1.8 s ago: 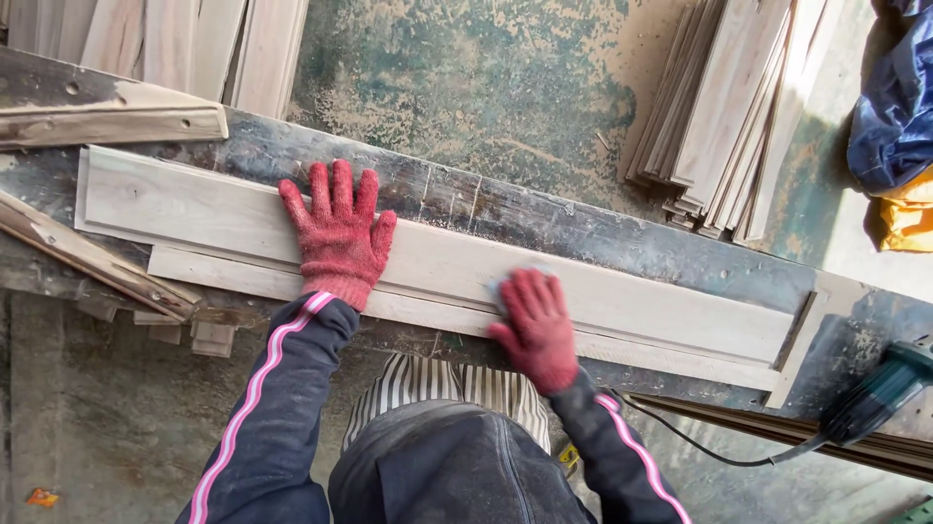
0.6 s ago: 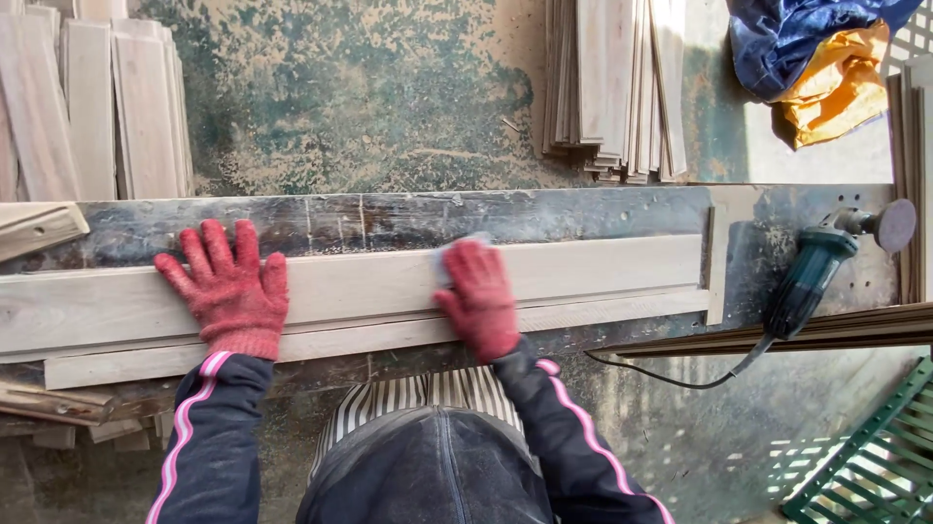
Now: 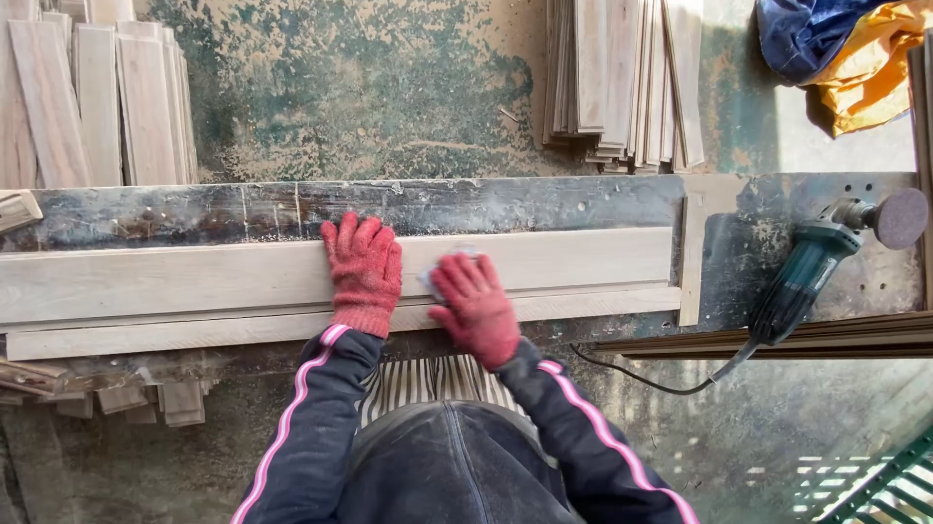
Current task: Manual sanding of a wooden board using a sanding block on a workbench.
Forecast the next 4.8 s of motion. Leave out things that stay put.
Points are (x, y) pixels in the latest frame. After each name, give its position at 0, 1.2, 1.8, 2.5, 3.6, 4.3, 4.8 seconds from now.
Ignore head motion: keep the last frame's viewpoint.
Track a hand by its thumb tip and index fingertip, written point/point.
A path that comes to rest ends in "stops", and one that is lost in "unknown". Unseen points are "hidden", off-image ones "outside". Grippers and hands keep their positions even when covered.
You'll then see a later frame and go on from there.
grey sanding block: (452, 275) (411, 261) (432, 252) (473, 253) (443, 275) (341, 258) (366, 257)
left hand: (400, 243)/(391, 229) (393, 228)/(367, 228) (393, 230)/(368, 231) (393, 236)/(371, 233) (383, 234)/(362, 231) (284, 223)/(263, 210) (261, 218)/(241, 208)
right hand: (423, 313)/(431, 272) (417, 309)/(403, 269) (436, 302)/(427, 260) (458, 299)/(458, 257) (409, 321)/(423, 276) (332, 317)/(336, 273) (365, 311)/(355, 272)

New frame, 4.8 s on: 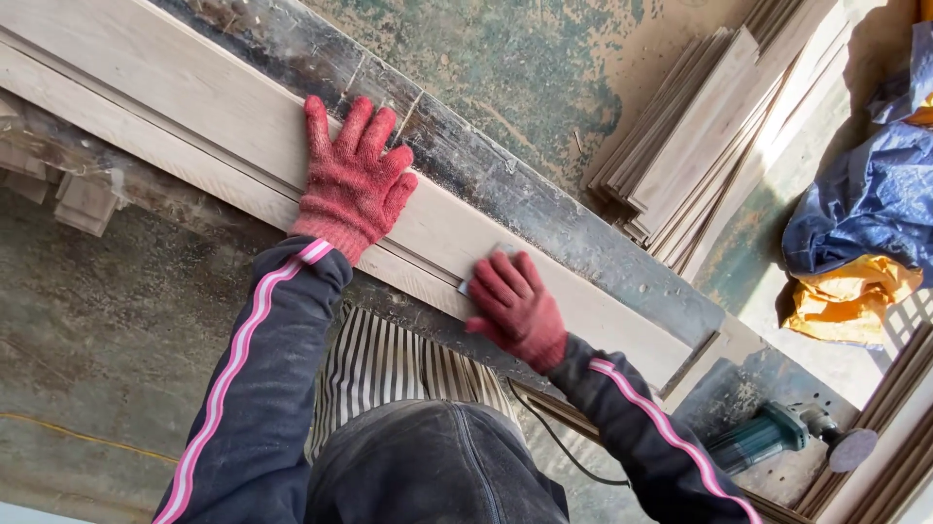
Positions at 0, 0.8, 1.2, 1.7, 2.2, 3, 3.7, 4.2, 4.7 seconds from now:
grey sanding block: (491, 272) (542, 296) (483, 258) (641, 336) (716, 377) (653, 308) (698, 361) (459, 213) outside
left hand: (412, 175)/(401, 155) (429, 227)/(402, 147) (428, 235)/(405, 148) (427, 240)/(392, 149) (436, 244)/(400, 155) (441, 246)/(407, 158) (448, 211)/(393, 137) (109, 170)/(51, 160) outside
right hand: (463, 326)/(469, 278) (522, 349)/(529, 306) (441, 320)/(461, 265) (590, 344)/(625, 320) (674, 363)/(717, 359) (605, 325)/(640, 296) (651, 373)/(681, 352) (433, 286)/(443, 225) outside

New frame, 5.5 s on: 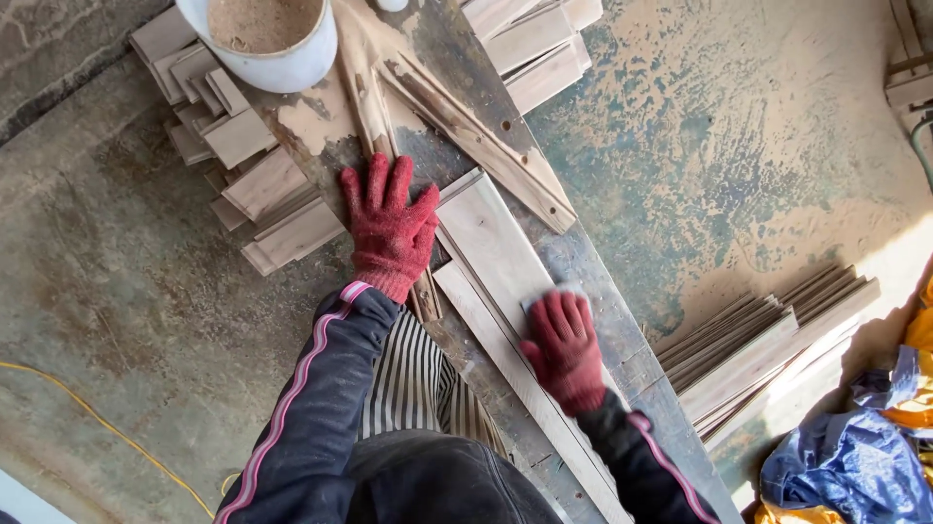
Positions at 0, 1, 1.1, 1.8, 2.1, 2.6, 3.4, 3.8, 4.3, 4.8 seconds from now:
grey sanding block: (553, 307) (449, 249) (446, 244) (456, 260) (570, 388) (466, 248) (551, 363) (466, 213) (517, 265) (659, 452)
left hand: (436, 215)/(434, 192) (430, 236)/(425, 228) (428, 236)/(423, 227) (431, 245)/(421, 234) (432, 250)/(422, 240) (435, 239)/(423, 224) (438, 241)/(429, 230) (440, 234)/(428, 221) (453, 221)/(445, 208) (468, 217)/(486, 196)
right hand: (513, 346)/(528, 301) (409, 306)/(425, 251) (410, 307)/(426, 248) (421, 314)/(440, 274) (542, 425)/(551, 388) (432, 308)/(451, 264) (518, 410)/(533, 368) (422, 282)/(446, 231) (483, 286)/(494, 262) (636, 434)/(656, 432)

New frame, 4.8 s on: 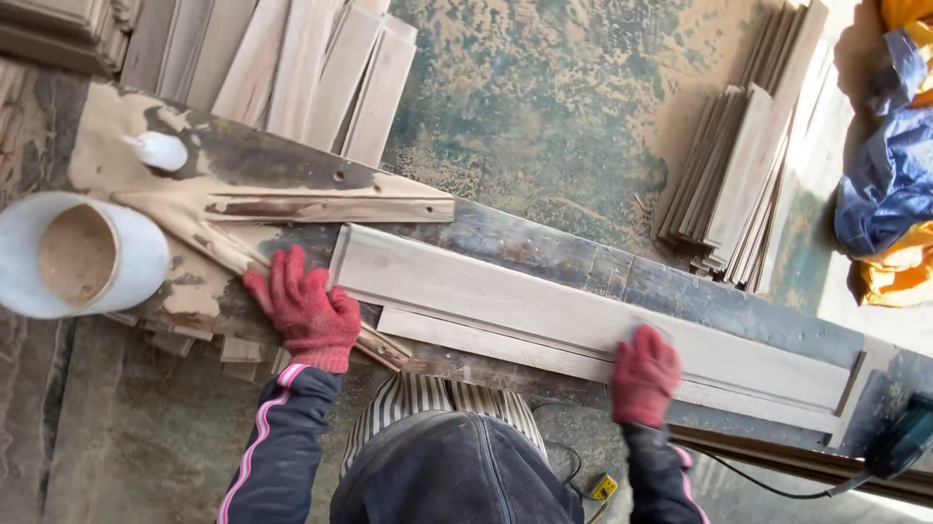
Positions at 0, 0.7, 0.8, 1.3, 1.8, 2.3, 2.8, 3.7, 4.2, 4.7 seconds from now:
grey sanding block: (646, 342) (479, 281) (544, 313) (412, 251) (497, 320) (551, 335) (619, 348) (494, 326) (529, 330) (557, 330)
left hand: (334, 295)/(326, 274) (317, 296)/(320, 261) (318, 295)/(319, 257) (326, 290)/(327, 250) (318, 288)/(325, 244) (302, 276)/(310, 243) (376, 242)/(324, 215) stops
right hand: (617, 342)/(634, 325) (438, 306)/(454, 275) (498, 325)/(522, 299) (370, 277)/(385, 244) (455, 332)/(476, 306) (511, 346)/(522, 320) (598, 385)/(600, 355) (482, 377)/(472, 347) (514, 383)/(499, 350) (542, 380)/(530, 351)

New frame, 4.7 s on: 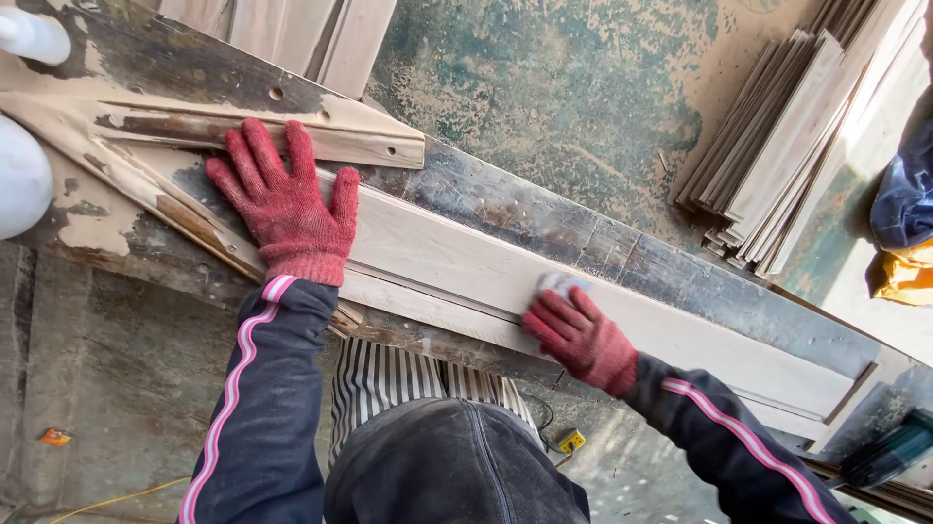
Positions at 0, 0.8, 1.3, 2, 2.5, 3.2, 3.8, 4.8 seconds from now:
grey sanding block: (561, 297) (497, 282) (427, 256) (507, 236) (709, 332) (618, 306) (617, 302) (534, 302)
left hand: (352, 172)/(294, 126) (359, 175)/(299, 128) (358, 172)/(293, 127) (348, 168)/(287, 126) (344, 160)/(294, 122) (351, 158)/(297, 117) (345, 160)/(293, 120) (334, 165)/(274, 117)
right hand: (535, 350)/(527, 316) (484, 334)/(471, 303) (404, 312)/(393, 286) (456, 282)/(468, 244) (687, 328)/(700, 313) (576, 321)/(598, 298) (578, 334)/(593, 301) (521, 351)/(503, 327)

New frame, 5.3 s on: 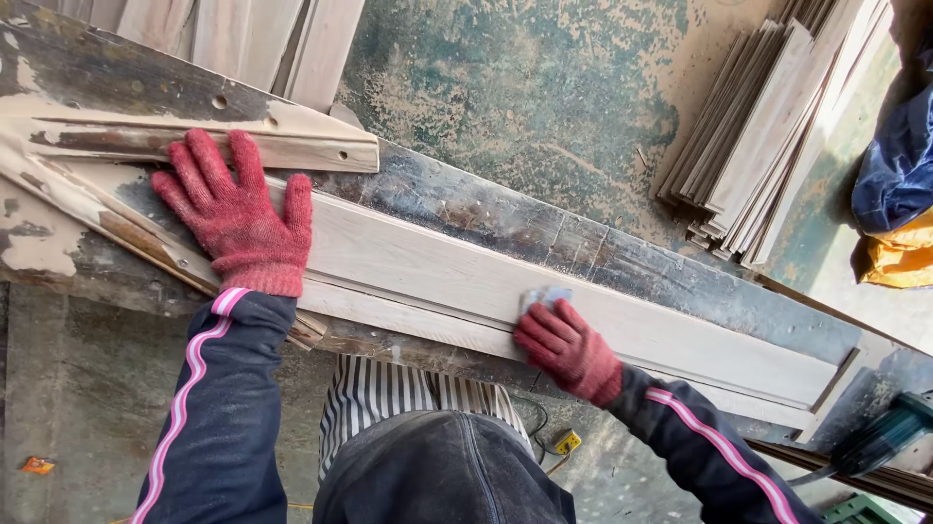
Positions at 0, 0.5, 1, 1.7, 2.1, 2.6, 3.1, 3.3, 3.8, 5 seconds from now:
grey sanding block: (544, 307) (542, 313) (483, 292) (629, 312) (518, 301) (728, 389) (731, 372) (640, 314) (567, 293) (631, 342)
long pale grooved wooden board: (563, 306) (563, 306) (563, 306) (570, 288) (565, 284) (590, 309) (618, 332) (678, 344) (668, 345) (655, 355)
left hand: (304, 172)/(238, 131) (316, 182)/(250, 137) (314, 177)/(254, 133) (295, 181)/(250, 166) (275, 112)/(271, 162) (230, 115)/(278, 95) (207, 109)/(274, 113) (228, 84)/(347, 113) (193, 98)/(386, 128) (140, 75)/(347, 116)
right hand: (533, 354)/(514, 333) (521, 365)/(513, 338) (461, 341)/(458, 318) (599, 305)/(620, 288) (457, 333)/(494, 296) (723, 371)/(718, 367) (716, 365)/(738, 359) (571, 328)/(642, 291) (485, 330)/(552, 270) (590, 349)/(638, 307)

